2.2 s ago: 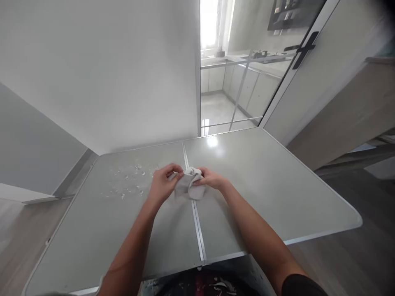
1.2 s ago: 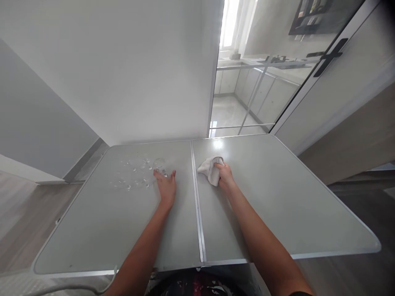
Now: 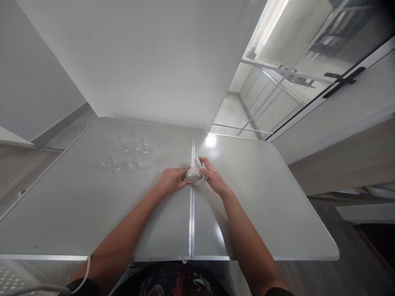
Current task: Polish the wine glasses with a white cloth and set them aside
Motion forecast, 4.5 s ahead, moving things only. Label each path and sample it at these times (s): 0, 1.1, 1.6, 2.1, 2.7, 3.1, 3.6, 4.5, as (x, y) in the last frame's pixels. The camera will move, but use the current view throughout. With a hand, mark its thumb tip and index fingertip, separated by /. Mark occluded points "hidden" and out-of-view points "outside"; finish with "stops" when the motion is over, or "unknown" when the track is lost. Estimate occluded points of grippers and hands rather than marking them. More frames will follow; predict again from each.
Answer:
white cloth: (196, 173) (206, 167) (207, 167) (218, 159) (194, 161) (202, 160) (198, 174) (199, 164)
clear wine glass: (192, 174) (201, 169) (201, 169) (198, 165) (197, 167) (196, 165) (196, 175) (193, 171)
left hand: (194, 183)/(190, 174) (196, 178)/(195, 175) (196, 180)/(194, 167) (192, 175)/(190, 162) (193, 174)/(194, 179) (191, 172)/(191, 178) (192, 181)/(190, 182) (189, 178)/(189, 181)
right hand: (202, 169)/(196, 161) (216, 166)/(210, 160) (215, 166)/(210, 163) (221, 159)/(225, 152) (207, 160)/(199, 160) (206, 164)/(199, 161) (197, 175)/(198, 180) (193, 171)/(191, 169)

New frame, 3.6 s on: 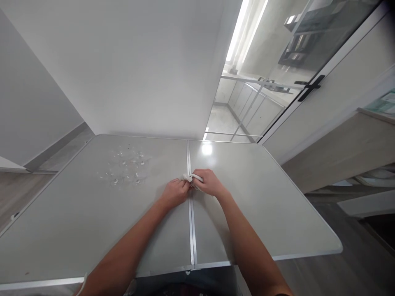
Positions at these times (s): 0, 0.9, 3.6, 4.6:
white cloth: (194, 178) (195, 168) hidden (187, 185)
clear wine glass: (192, 179) (190, 175) (175, 172) (174, 171)
left hand: (189, 186)/(188, 188) (186, 184)/(187, 188) (177, 174)/(177, 165) (174, 173)/(175, 164)
right hand: (193, 179)/(195, 184) (189, 176)/(187, 174) unknown

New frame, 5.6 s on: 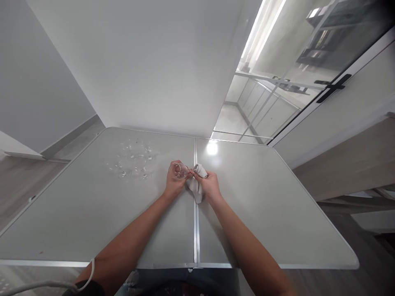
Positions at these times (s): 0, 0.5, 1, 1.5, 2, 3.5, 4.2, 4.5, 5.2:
white cloth: (197, 183) (201, 176) (196, 180) (205, 173) (221, 165) (178, 168) (208, 173) (203, 179) (196, 181)
clear wine glass: (179, 170) (177, 168) (183, 167) (203, 164) (224, 154) stops
clear wine glass: (141, 169) (141, 169) (141, 169) (141, 169) (141, 169) hidden (190, 169) (192, 178) (179, 166)
left hand: (192, 175)/(182, 167) (189, 171)/(179, 164) (189, 174)/(184, 164) (194, 176)/(190, 164) (191, 174)/(191, 175) unknown
right hand: (192, 173)/(192, 172) (201, 171)/(201, 173) (191, 178)/(190, 172) (203, 171)/(203, 174) (220, 161)/(221, 166) (172, 161)/(175, 162) (219, 163)/(206, 159) (214, 163)/(206, 167) (206, 183)/(201, 177)

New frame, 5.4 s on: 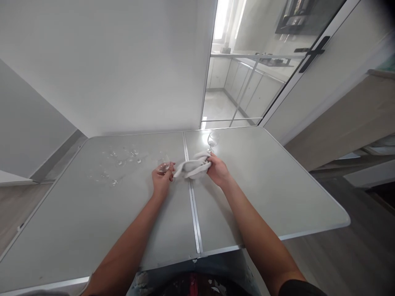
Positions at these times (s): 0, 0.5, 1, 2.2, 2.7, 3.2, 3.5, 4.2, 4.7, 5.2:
white cloth: (193, 168) (195, 168) (207, 160) (198, 182) (197, 169) (198, 176) (198, 177) (196, 175) (196, 174) (198, 171)
clear wine glass: (164, 166) (174, 166) (181, 167) (189, 176) (191, 169) stops
left hand: (173, 164)/(173, 165) (183, 168)/(181, 171) (185, 172)/(183, 164) (192, 179)/(189, 171) (188, 174)/(185, 165) (191, 177)/(190, 167) (191, 178)/(189, 167) (190, 176)/(189, 166) stops
right hand: (206, 159)/(205, 157) (204, 158)/(199, 153) (215, 151)/(212, 148) (200, 180)/(191, 162) (200, 162)/(199, 148) (202, 160)/(195, 151) (201, 165)/(194, 160) (200, 164)/(193, 155) (199, 167)/(192, 158) (198, 167)/(196, 158)

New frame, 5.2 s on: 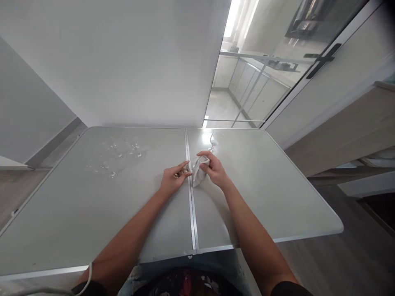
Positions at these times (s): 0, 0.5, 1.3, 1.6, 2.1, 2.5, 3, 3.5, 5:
white cloth: (200, 169) (198, 170) (197, 173) (200, 171) (181, 171) (188, 186) (188, 184) (187, 183) (184, 174)
clear wine glass: (193, 169) (194, 167) (193, 173) (195, 172) (180, 166) (179, 164) (177, 164) (178, 164) (161, 160)
left hand: (190, 173)/(188, 162) (193, 175)/(193, 180) (192, 179)/(188, 183) (193, 179)/(190, 180) (185, 166)/(181, 166) (178, 163)/(180, 155) (174, 162)/(176, 155) (178, 164)/(178, 155) (176, 160)/(162, 157)
right hand: (200, 165)/(198, 156) (210, 152)/(194, 151) (197, 172)/(191, 170) (200, 165)/(197, 164) (183, 169)/(181, 160) (181, 174)/(181, 177) (181, 175)/(181, 179) (182, 174)/(183, 176) (186, 169)/(184, 159)

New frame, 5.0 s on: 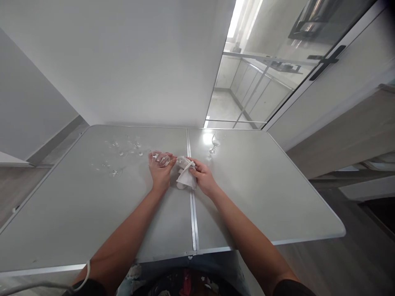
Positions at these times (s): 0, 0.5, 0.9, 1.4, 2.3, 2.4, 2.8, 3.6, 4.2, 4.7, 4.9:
white cloth: (186, 174) (192, 182) (190, 183) (236, 166) (237, 166) (239, 172) (228, 172) (217, 179) (189, 174) (182, 174) (182, 178)
clear wine glass: (163, 160) (173, 161) (181, 162) (250, 146) (233, 147) stops
clear wine glass: (109, 169) (109, 169) (109, 169) (109, 169) (109, 169) (109, 169) (109, 169) (107, 161) (169, 166) (156, 166) (157, 166)
left hand: (178, 160)/(163, 156) (182, 162)/(171, 152) (189, 168)/(183, 156) (186, 166)/(186, 171) (187, 167)/(185, 178) (185, 166)/(183, 176) (166, 160)/(169, 162) (121, 160)/(110, 159) (180, 169)/(175, 169) (166, 162)/(162, 165) (166, 162)/(162, 165)
right hand: (188, 169)/(185, 159) (194, 164)/(199, 178) (186, 173)/(187, 176) (236, 148)/(233, 150) (230, 153)/(235, 153) (236, 155)/(242, 158) (235, 163)/(231, 159) (215, 170)/(217, 171) (199, 157)/(197, 155) unknown

